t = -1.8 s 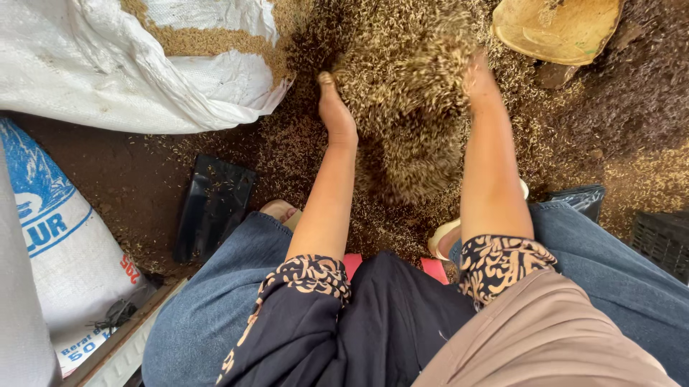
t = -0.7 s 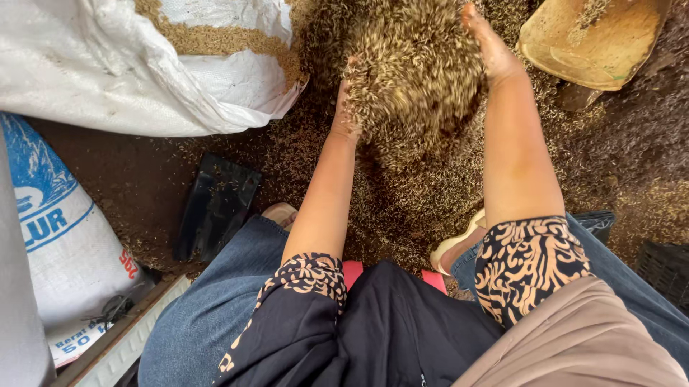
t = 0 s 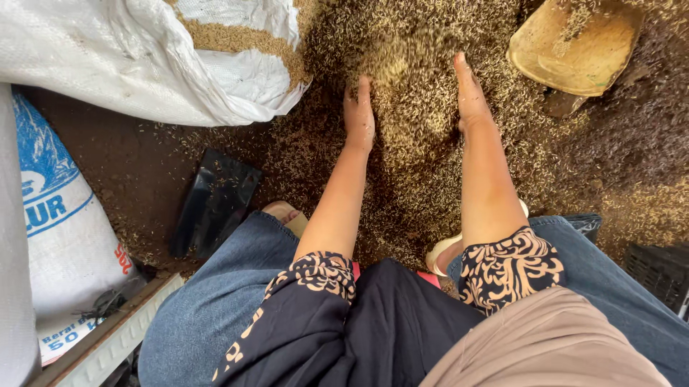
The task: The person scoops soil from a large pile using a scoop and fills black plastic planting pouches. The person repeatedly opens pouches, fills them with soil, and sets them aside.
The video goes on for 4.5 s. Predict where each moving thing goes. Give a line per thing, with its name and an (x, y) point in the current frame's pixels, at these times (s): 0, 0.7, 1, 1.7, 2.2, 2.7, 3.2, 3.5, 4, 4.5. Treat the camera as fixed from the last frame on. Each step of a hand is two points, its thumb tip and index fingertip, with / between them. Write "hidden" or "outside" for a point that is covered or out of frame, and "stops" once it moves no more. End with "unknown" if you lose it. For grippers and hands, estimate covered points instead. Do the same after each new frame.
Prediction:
flat black plastic pouches: (216, 203) (216, 203) (216, 203) (216, 232) (310, 178) (331, 159) (341, 133) (349, 147) (307, 116) (203, 137)
black plastic planting pouch: hidden hidden hidden hidden hidden hidden hidden hidden (396, 130) (366, 157)
left hand: (365, 74)/(346, 80) (371, 150)/(359, 118) (376, 162)/(363, 133) (241, 236)/(230, 224) (295, 230)/(294, 222) (337, 200)/(338, 196) (320, 162)/(325, 159) (333, 172)/(327, 172) (264, 215)/(283, 214) (149, 299)/(159, 275)
right hand: (462, 48)/(466, 60) (418, 122)/(421, 99) (385, 135)/(407, 112) (350, 180)/(342, 173) (299, 215)/(314, 192) (347, 180)/(338, 169) (352, 168)/(352, 160) (354, 160)/(369, 163) (434, 109)/(430, 119) (424, 137)/(417, 137)

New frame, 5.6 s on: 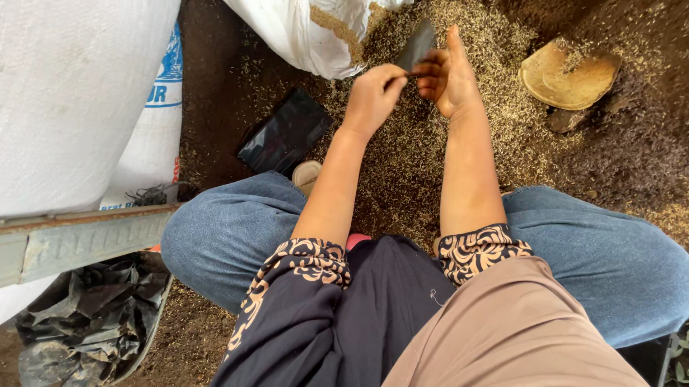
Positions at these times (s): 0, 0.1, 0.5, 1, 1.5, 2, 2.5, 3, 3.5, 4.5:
black plastic planting pouch: (417, 52) (400, 72) (396, 73) (424, 52) (410, 55) (420, 72) (425, 73) (420, 63) (404, 78) (378, 27)
left hand: (403, 79)/(402, 73) (399, 73)/(395, 72) (406, 68)/(389, 73) (389, 45)/(381, 47) (379, 38)/(382, 37) (388, 49)/(387, 48) (403, 67)/(398, 55) (379, 48)/(382, 34) (366, 66)/(368, 47) (341, 19)/(336, 18)
right hand: (451, 34)/(421, 59) (415, 52)/(409, 61) (408, 55)/(405, 57) (467, 28)/(465, 32) (453, 67)/(452, 54) (460, 56)/(451, 45) (462, 54)/(461, 45) (404, 65)/(397, 58) (404, 99)/(411, 77) (461, 47)/(474, 46)

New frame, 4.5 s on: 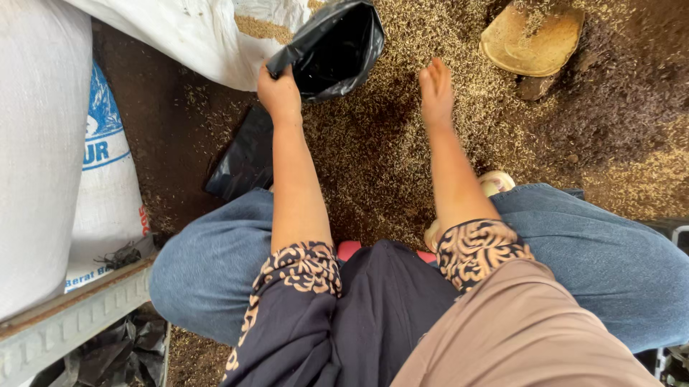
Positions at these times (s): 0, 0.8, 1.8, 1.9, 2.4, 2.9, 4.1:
yellow-green plastic scoop: (531, 40) (531, 40) (531, 40) (556, 33) (530, 41) (494, 29) (458, 63)
black plastic planting pouch: (331, 52) (373, 71) (396, 85) (396, 85) (396, 85) (396, 85) (391, 76)
left hand: (286, 61)/(280, 59) (336, 65)/(328, 57) (389, 29)/(368, 14) (391, 16)/(374, 5) outside outside (381, 60)/(371, 53)
right hand: (422, 67)/(437, 57) (392, 121)/(392, 97) (556, 38)/(558, 84) (557, 31)/(561, 76) (546, 28)/(586, 15) (491, 29)/(516, 12) (454, 47)/(471, 34)

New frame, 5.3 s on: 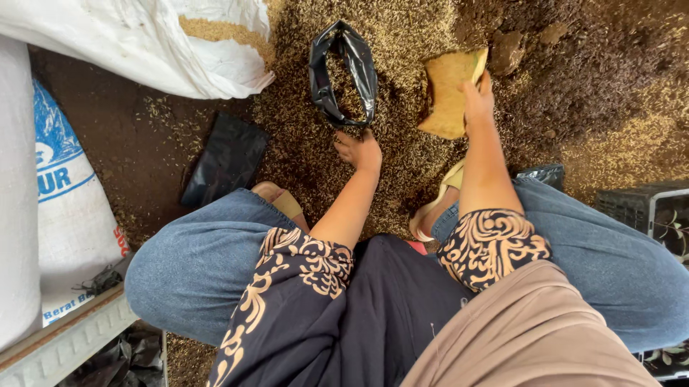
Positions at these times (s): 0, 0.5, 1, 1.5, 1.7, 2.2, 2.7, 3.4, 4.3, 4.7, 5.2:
yellow-green plastic scoop: (452, 94) (453, 93) (471, 56) (378, 49) (360, 42) (458, 22) (432, 51) stops
black plastic planting pouch: (343, 77) (343, 77) (346, 72) (340, 75) (344, 74) (353, 70) (345, 86) (358, 65) (368, 68) (374, 73) (389, 63)
left hand: (368, 130)/(335, 132) (420, 92)/(398, 91) (325, 66)/(287, 48) (318, 53)/(314, 46) (317, 54)/(314, 47) (307, 56)/(308, 60) (320, 39)/(315, 42) (313, 74)/(302, 76) (332, 88)/(319, 66) (329, 81)/(312, 75) (368, 73)/(365, 71)
right hand: (463, 88)/(488, 69) (464, 93)/(458, 85) (476, 55)/(483, 57) (368, 54)/(406, 30) (349, 60)/outside (452, 19)/outside (337, 49)/(330, 20) (413, 53)/(415, 62) (412, 61)/(405, 55) (438, 101)/(440, 93) (390, 92)/(392, 91)

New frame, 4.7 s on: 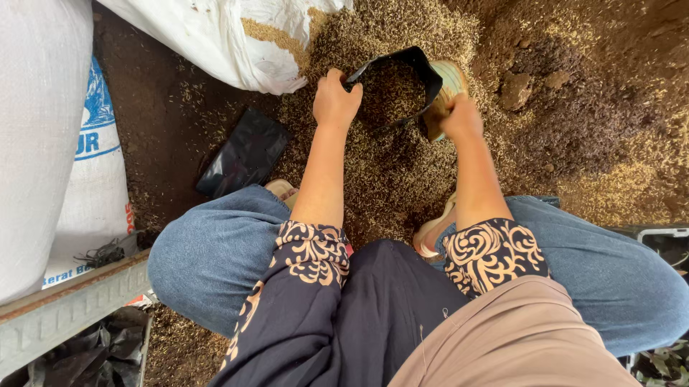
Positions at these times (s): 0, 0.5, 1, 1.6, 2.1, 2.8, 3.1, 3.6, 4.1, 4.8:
black plastic planting pouch: (392, 89) (402, 79) (406, 78) (410, 86) (399, 81) (418, 80) (394, 83) (388, 77) (397, 85) (386, 84)
left hand: (356, 86)/(341, 78) (394, 83)/(392, 81) (409, 83)/(406, 87) (359, 95)/(357, 98) (352, 102)/(355, 103) (403, 35)/(405, 33) (359, 87)/(349, 89) (361, 71)/(360, 25) (402, 106)/(404, 103) (353, 35)/(341, 50)
right hand: (450, 121)/(451, 114) (407, 107)/(407, 106) (393, 93)/(393, 97) (419, 74)/(403, 80) (394, 62)/(369, 74) (426, 104)/(440, 116) (436, 73)/(430, 60) (405, 80)/(395, 75) (399, 123)/(398, 101) (438, 76)/(423, 78)

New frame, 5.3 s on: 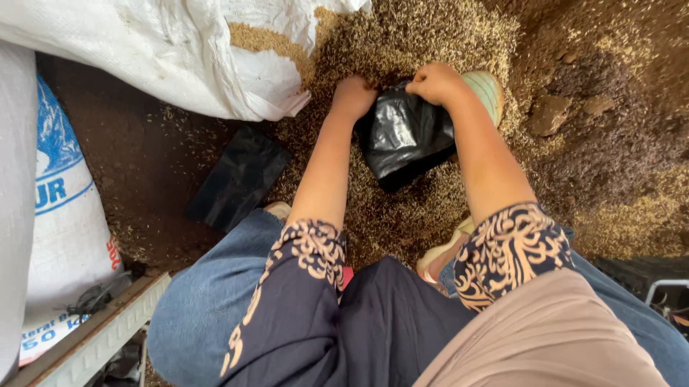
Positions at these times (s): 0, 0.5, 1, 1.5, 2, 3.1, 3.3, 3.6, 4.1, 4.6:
black plastic planting pouch: (405, 133) (425, 144) (432, 167) (410, 164) (397, 182) (405, 230) (405, 230) (405, 230) (390, 162) (395, 134)
left hand: (376, 97)/(367, 102) (401, 98)/(383, 87) (413, 98)/(411, 97) (391, 96)/(379, 85) (376, 149)/(383, 165) (432, 185)/(402, 171) (476, 185)/(454, 156) (429, 154)/(416, 120) (377, 175)/(366, 168) (383, 178)/(358, 171)
right hand: (409, 93)/(418, 89) (450, 80)/(450, 82) (401, 141)/(397, 122) (391, 137)/(398, 131) (432, 109)/(434, 109) (430, 172)/(421, 166) (474, 156)/(453, 154) (472, 114)/(454, 116) (405, 150)/(390, 128) (429, 173)/(432, 158)

